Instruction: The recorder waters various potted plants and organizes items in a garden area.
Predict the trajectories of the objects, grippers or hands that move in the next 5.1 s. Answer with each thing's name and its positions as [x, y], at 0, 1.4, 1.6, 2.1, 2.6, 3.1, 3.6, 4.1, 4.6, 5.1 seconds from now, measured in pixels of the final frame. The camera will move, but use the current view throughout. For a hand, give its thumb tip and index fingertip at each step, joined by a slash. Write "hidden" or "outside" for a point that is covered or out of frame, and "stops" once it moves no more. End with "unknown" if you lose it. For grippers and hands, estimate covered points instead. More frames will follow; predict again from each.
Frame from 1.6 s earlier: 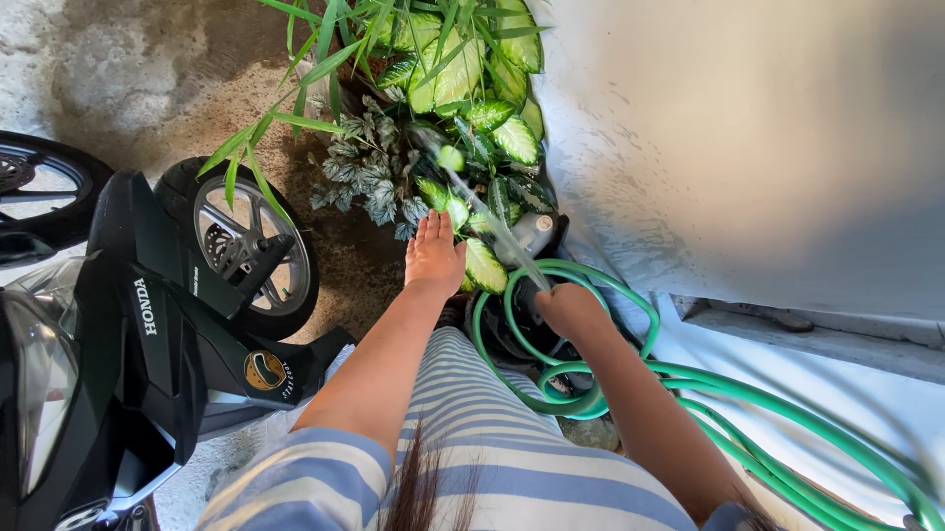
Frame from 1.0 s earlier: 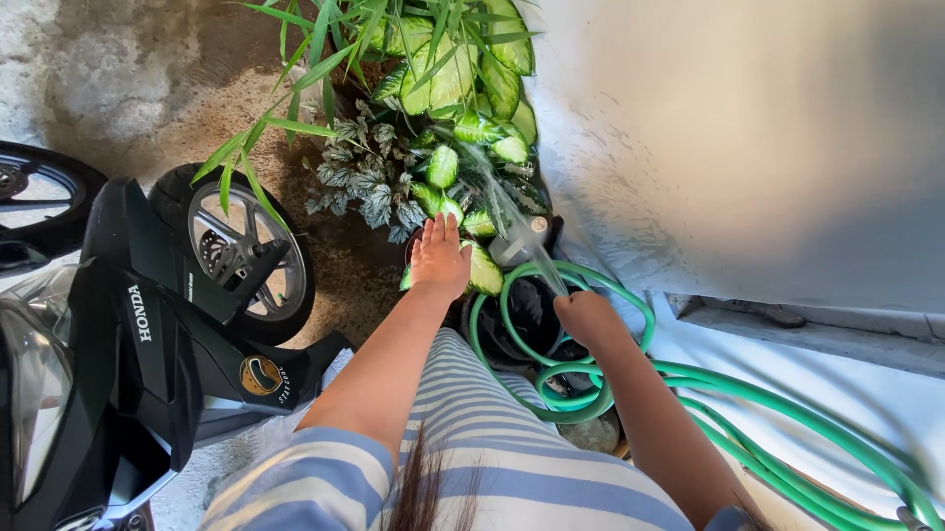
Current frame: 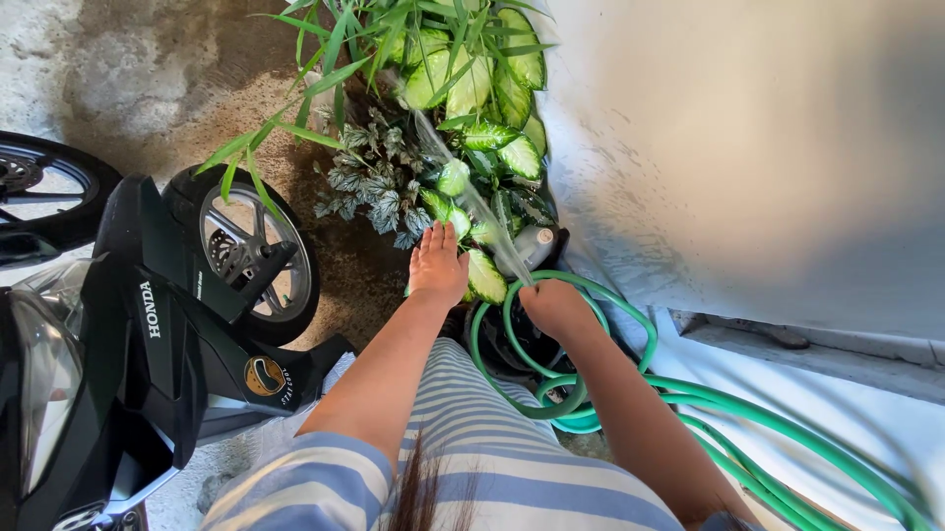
green garden hose: [577, 394] [588, 391] [606, 407] [624, 421] [627, 424] [637, 395] [629, 394] [604, 425] [625, 429] [609, 373]
left hand: [465, 254]/[446, 225] [468, 221]/[448, 184] [480, 223]/[459, 183] [486, 224]/[463, 179] [478, 226]/[454, 187] [481, 222]/[458, 182] [478, 223]/[453, 184] [472, 232]/[449, 196] [478, 235]/[455, 199] [460, 221]/[436, 182]
right hand: [528, 290]/[544, 311] [547, 262]/[557, 294] [569, 270]/[575, 300] [585, 279]/[583, 309] [579, 291]/[581, 316] [608, 250]/[611, 291] [607, 255]/[604, 287] [560, 302]/[565, 334] [585, 311]/[599, 341] [592, 240]/[590, 279]

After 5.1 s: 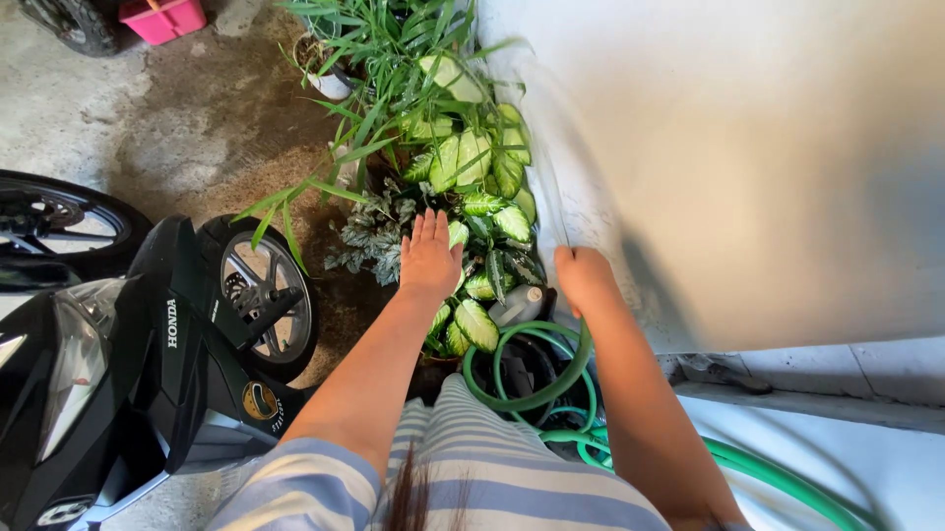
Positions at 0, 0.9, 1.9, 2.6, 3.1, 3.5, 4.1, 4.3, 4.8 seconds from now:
green garden hose: [576, 369] [487, 229] [468, 263] [378, 172] [363, 135] [355, 132] [373, 182] [377, 169] [373, 152]
left hand: [457, 244]/[439, 214] [414, 105]/[399, 80] [391, 107]/[378, 82] [304, 33]/[298, 9] [306, 27]/[301, 5] [306, 18]/outside [298, 42]/[291, 24] stops
right hand: [561, 256]/[559, 288] [468, 124]/[469, 157] [442, 169]/[450, 194] [373, 82]/[377, 110] [355, 46]/[368, 79] [344, 41]/[362, 71] [362, 90]/[373, 118] [371, 83]/[375, 113] [359, 62]/[371, 97]

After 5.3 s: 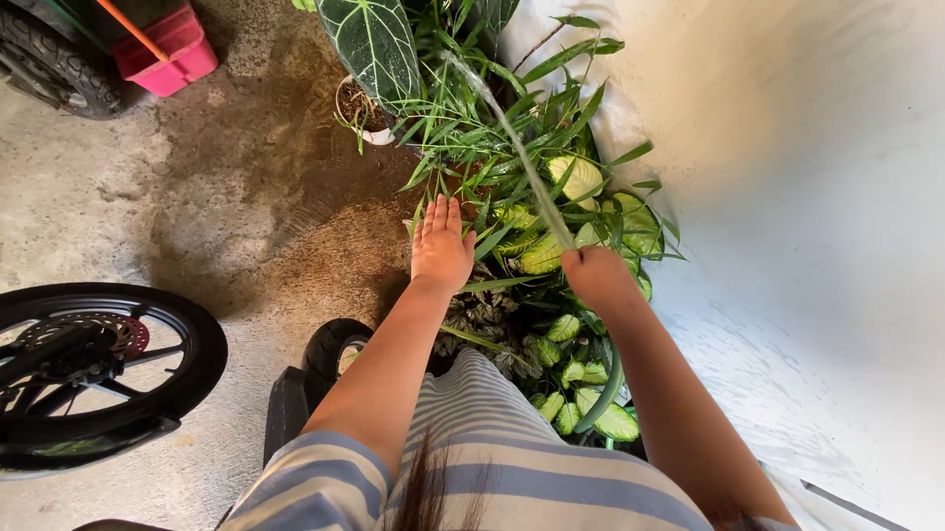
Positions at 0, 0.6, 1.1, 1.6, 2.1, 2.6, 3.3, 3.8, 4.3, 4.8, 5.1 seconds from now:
green garden hose: [611, 388] [605, 387] [609, 402] [635, 363] [638, 354] [640, 351] [649, 350] [603, 368] [566, 382] [532, 390] [516, 380]
right hand: [575, 252]/[573, 272] [567, 256]/[569, 266] [568, 281]/[569, 291] [624, 237]/[619, 264] [633, 222]/[628, 248] [639, 216]/[630, 240] [667, 216]/[650, 236] [581, 234]/[573, 251] [517, 252]/[519, 269] [473, 277]/[481, 302] [465, 264]/[473, 292]

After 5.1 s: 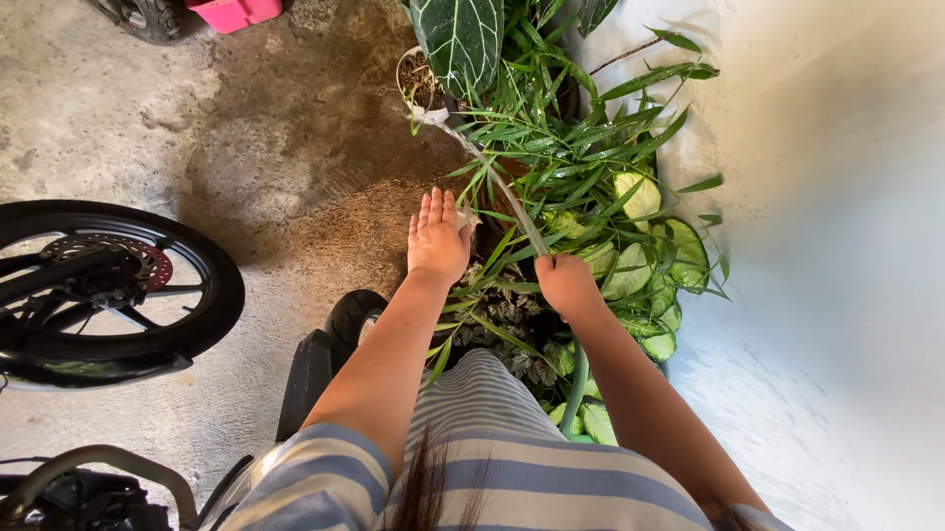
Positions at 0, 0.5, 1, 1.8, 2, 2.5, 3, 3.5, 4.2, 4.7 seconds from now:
green garden hose: [579, 382] [566, 366] [561, 363] [595, 392] [599, 395] [557, 246] [501, 153] [436, 36] outside outside
left hand: [468, 227]/[446, 194] [460, 220]/[437, 187] [457, 218]/[434, 186] [468, 245]/[440, 206] [477, 237]/[452, 200] [464, 106]/[448, 75] [436, 42]/[414, 7] outside outside outside
right hand: [547, 258]/[548, 287] [532, 240]/[532, 266] [529, 244]/[531, 271] [565, 265]/[560, 297] [574, 260]/[567, 290] [539, 116]/[535, 144] outside/[502, 30] outside outside outside

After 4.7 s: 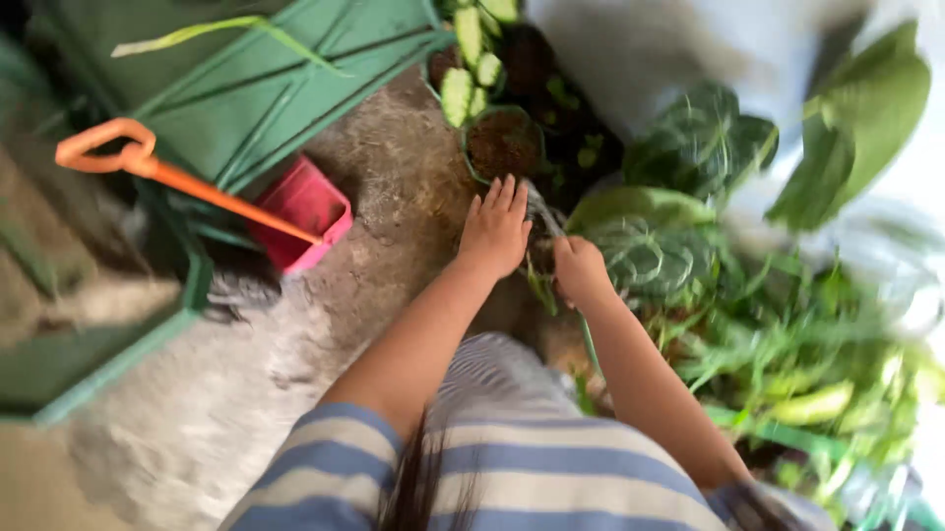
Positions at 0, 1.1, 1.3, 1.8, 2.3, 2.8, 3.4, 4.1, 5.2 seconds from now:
green garden hose: [591, 348] [669, 449] [672, 448] [674, 441] [674, 440] [673, 440] [666, 440] stops
left hand: [527, 220]/[521, 185] [485, 268]/[486, 230] [488, 267]/[489, 229] [488, 264]/[488, 225] [489, 263]/[488, 225] [485, 262]/[484, 225] [484, 265]/[483, 231] stops
right hand: [549, 243]/[550, 262] [539, 335]/[532, 350] [535, 336]/[530, 351] [531, 331]/[531, 340] [531, 334]/[532, 345] [524, 341]/[524, 352] [514, 351]/[517, 361] [520, 361]/[524, 372] [510, 360]/[514, 370]

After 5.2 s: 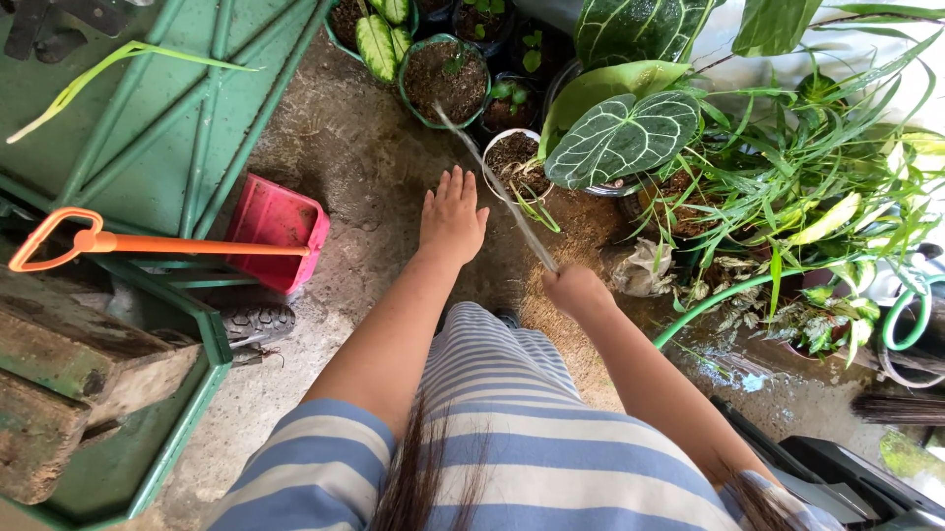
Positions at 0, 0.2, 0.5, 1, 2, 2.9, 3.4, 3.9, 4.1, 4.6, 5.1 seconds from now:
green garden hose: [716, 299] [719, 297] [715, 300] [704, 286] [701, 290] [707, 294] [716, 293] [744, 283] [753, 285] [756, 283] [746, 279]
left hand: [484, 209]/[469, 175] [485, 208]/[469, 174] [479, 207]/[464, 175] [467, 206]/[451, 175] [461, 205]/[446, 173] [463, 203]/[446, 171] [470, 204]/[453, 171] [475, 189]/[455, 155] [480, 191]/[460, 156] [478, 186]/[457, 150] [471, 181]/[450, 148]
right hand: [547, 283]/[553, 291] [557, 283]/[563, 293] [541, 277]/[548, 286] [525, 246]/[527, 252] [518, 251]/[524, 260] [524, 258]/[527, 267] [536, 255]/[535, 262] [552, 222]/[548, 228] [557, 216]/[552, 224] [554, 203]/[550, 217] [542, 202]/[544, 217]

